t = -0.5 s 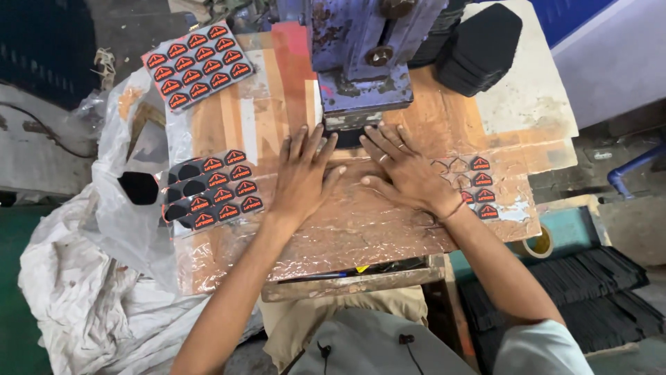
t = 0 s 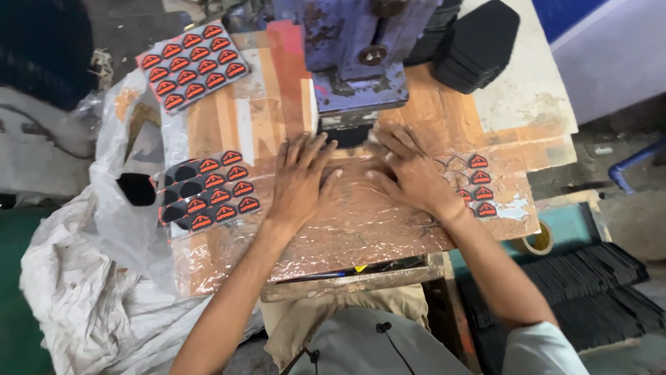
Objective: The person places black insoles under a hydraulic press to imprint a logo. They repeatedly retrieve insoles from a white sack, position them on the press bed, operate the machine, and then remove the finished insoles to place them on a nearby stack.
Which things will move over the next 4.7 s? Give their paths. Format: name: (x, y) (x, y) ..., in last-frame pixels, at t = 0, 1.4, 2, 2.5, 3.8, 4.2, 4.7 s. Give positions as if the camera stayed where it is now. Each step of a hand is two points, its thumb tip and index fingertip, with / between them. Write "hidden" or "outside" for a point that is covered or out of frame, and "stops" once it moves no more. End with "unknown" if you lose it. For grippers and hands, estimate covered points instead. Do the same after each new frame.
black fabric insole piece: (348, 135) (338, 139) (339, 141) (345, 137) (330, 205) (295, 193) hidden
clear sheet of orange logos: (464, 185) (339, 134) (340, 135) (343, 131) (331, 140) stops
clear sheet of orange logos: (208, 192) (208, 192) (208, 192) (208, 192) (334, 263) (436, 172) (430, 169)
left hand: (340, 174)/(332, 145) (339, 181)/(330, 149) (342, 176)/(329, 140) (344, 175)/(331, 139) (330, 179)/(309, 211) (335, 216)/(339, 195) (268, 177)/(244, 145)
right hand: (368, 175)/(369, 144) (377, 141)/(381, 118) (377, 146)/(384, 121) (377, 144)/(383, 118) (373, 275)/(364, 265) (454, 184)/(456, 170) (457, 174)/(460, 168)

